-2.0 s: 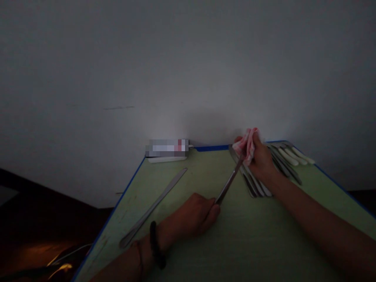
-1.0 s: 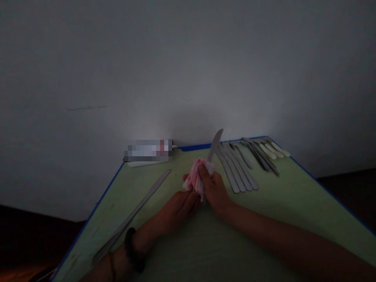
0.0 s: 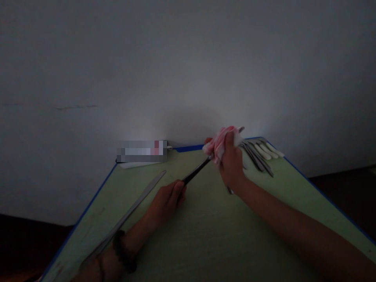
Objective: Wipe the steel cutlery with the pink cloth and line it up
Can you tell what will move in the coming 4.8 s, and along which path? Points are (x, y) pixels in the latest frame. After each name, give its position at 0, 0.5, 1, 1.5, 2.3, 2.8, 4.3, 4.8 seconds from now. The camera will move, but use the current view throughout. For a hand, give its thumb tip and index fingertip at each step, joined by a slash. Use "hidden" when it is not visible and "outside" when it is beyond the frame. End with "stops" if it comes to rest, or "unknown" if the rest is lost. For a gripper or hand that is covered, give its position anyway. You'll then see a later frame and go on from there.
pink and white cloth: (222, 143) (195, 171) (188, 184) (202, 189) (256, 168) (253, 172) (216, 180) (200, 178)
steel table knife: (208, 160) (196, 152) (159, 170) (158, 177) (221, 181) (222, 174) (213, 167) (213, 167)
steel table knife: (128, 214) (128, 214) (128, 214) (128, 214) (128, 214) (128, 214) (132, 210) (152, 216)
left hand: (184, 182)/(182, 198) (188, 190)/(187, 206) (173, 176)/(177, 178) (163, 171)/(170, 175) (204, 162)/(201, 176) (205, 156)/(202, 159) (145, 200)/(139, 194) (168, 198)/(165, 201)
right hand: (231, 134)/(206, 145) (198, 160)/(185, 172) (180, 178)/(189, 192) (191, 191)/(208, 199) (253, 159)/(246, 168) (251, 164)/(246, 177) (217, 163)/(208, 177) (210, 162)/(195, 168)

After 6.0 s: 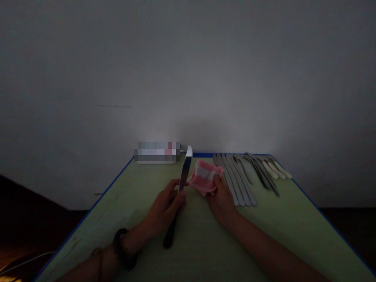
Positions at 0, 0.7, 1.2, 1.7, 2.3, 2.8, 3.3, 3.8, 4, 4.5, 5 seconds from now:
pink and white cloth: (204, 177) (204, 179) (203, 180) (201, 182) (202, 180) (207, 181) (206, 180) (225, 167) (220, 171) (214, 175) (228, 168)
steel table knife: (179, 194) (186, 198) (187, 197) (190, 207) (195, 198) (198, 197) (197, 197) (206, 193) (207, 193) (207, 197) (209, 190)
left hand: (186, 193)/(188, 183) (192, 198)/(187, 174) (192, 198)/(194, 179) (197, 210)/(201, 201) (195, 205)/(197, 197) (195, 207)/(198, 208) (196, 206)/(196, 208) (197, 206)/(195, 215) (197, 206)/(195, 214) (197, 216)/(195, 223) (195, 206)/(189, 218)
right hand: (214, 176)/(210, 171) (213, 172)/(207, 173) (219, 170)/(209, 170) (211, 174)/(208, 173) (207, 176)/(203, 177) (209, 175)/(207, 179) (214, 171)/(207, 172) (236, 158)/(223, 163) (229, 165)/(214, 176) (223, 167)/(210, 174) (243, 157)/(229, 161)

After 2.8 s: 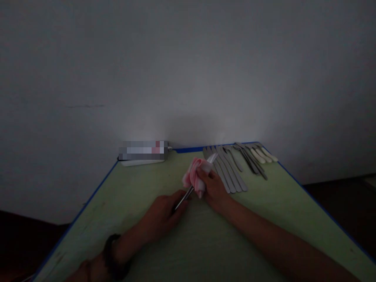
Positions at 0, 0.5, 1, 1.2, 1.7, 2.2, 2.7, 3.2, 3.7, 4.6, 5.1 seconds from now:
pink and white cloth: (197, 175) (196, 174) (214, 160) (209, 164) (203, 169) (216, 160) (192, 188) (219, 158) (200, 170) stops
steel table knife: (189, 192) (188, 192) (196, 188) (197, 187) (198, 191) (200, 184) (207, 171) (207, 174) (203, 173) (201, 173) (205, 174)
left hand: (187, 202)/(191, 203) (188, 201)/(189, 203) (188, 201)/(188, 210) (188, 201)/(188, 209) (190, 210)/(188, 217) (187, 202)/(182, 214) (185, 196)/(184, 208) (188, 201)/(188, 216) (191, 207)/(184, 222) (186, 206)/(175, 221) (189, 202)/(180, 217)
right hand: (198, 169)/(197, 173) (203, 164)/(197, 166) (224, 149)/(211, 155) (217, 157)/(203, 169) (211, 159)/(199, 168) (230, 148)/(217, 153) (193, 180)/(190, 185) (224, 146)/(216, 152) (208, 159)/(194, 169) (205, 156)/(192, 168) unknown

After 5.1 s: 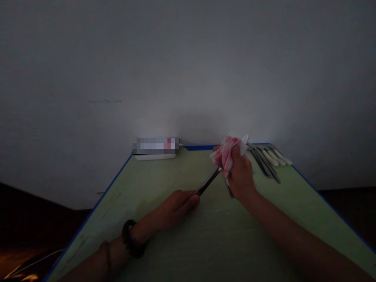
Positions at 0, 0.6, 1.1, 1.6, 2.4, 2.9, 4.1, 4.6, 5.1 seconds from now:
pink and white cloth: (213, 165) (216, 164) (214, 169) (211, 171) (208, 175) (211, 175) stops
steel table knife: (217, 172) (215, 170) (214, 171) (207, 175) (203, 187) stops
left hand: (201, 197)/(191, 211) (199, 195)/(195, 204) (198, 194)/(198, 202) (192, 186)/(195, 200) (197, 205)/(186, 214) stops

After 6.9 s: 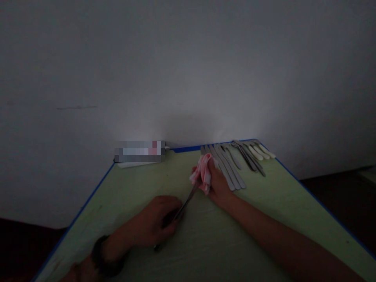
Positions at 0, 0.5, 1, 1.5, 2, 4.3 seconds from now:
pink and white cloth: (203, 172) (197, 178) (200, 176) (199, 177) (195, 128) (182, 160)
steel table knife: (187, 201) (184, 197) (184, 201) (184, 202) (188, 165) (188, 162)
left hand: (178, 221)/(176, 222) (180, 208)/(180, 215) (181, 208)/(179, 217) (183, 211)/(176, 222) (179, 185)/(184, 189) (183, 180)/(179, 195)
right hand: (212, 157)/(198, 165) (206, 162)/(191, 171) (206, 163)/(191, 176) (204, 165)/(191, 177) (198, 116)/(189, 125) (186, 149)/(176, 163)

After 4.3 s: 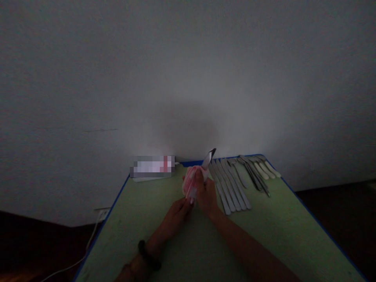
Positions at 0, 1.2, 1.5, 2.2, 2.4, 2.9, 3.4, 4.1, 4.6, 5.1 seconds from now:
pink and white cloth: (193, 181) (197, 181) (190, 186) (198, 180) (217, 168) (191, 186) (220, 163) (220, 165) (194, 184) (189, 192)
steel table knife: (198, 180) (208, 171) (203, 173) (202, 175) (210, 183) (195, 183) (209, 185) (207, 188) (197, 188) (196, 183)
left hand: (194, 199)/(189, 212) (190, 196)/(191, 205) (189, 196)/(189, 204) (189, 196)/(186, 211) (197, 207)/(190, 222) (194, 199)/(191, 216) (198, 208)/(190, 225) (198, 207)/(188, 226) (190, 197)/(187, 220) (191, 202)/(194, 213)
right hand: (198, 172)/(187, 183) (198, 172)/(190, 178) (188, 182)/(188, 182) (200, 171)/(193, 178) (221, 157)/(214, 159) (194, 175)/(187, 183) (231, 152)/(216, 158) (229, 154)/(214, 165) (199, 173)/(188, 180) (191, 180)/(182, 189)

